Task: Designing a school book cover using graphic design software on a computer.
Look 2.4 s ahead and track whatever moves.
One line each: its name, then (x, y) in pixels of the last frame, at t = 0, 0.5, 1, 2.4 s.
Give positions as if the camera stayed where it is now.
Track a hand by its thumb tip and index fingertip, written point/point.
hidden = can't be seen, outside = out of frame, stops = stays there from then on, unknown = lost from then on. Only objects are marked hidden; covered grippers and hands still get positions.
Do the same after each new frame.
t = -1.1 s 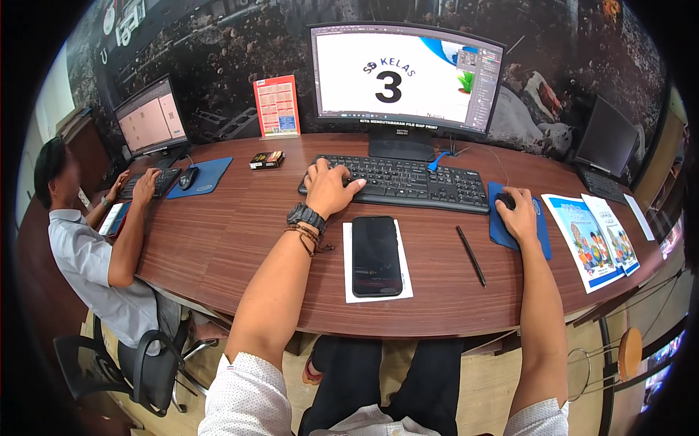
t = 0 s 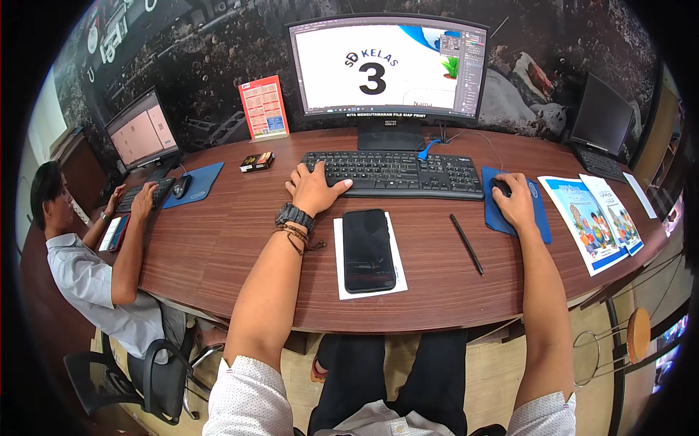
left hand: (351, 185)/(319, 165) (365, 176)/(340, 167) (335, 168)/(303, 174) (336, 171)/(308, 179)

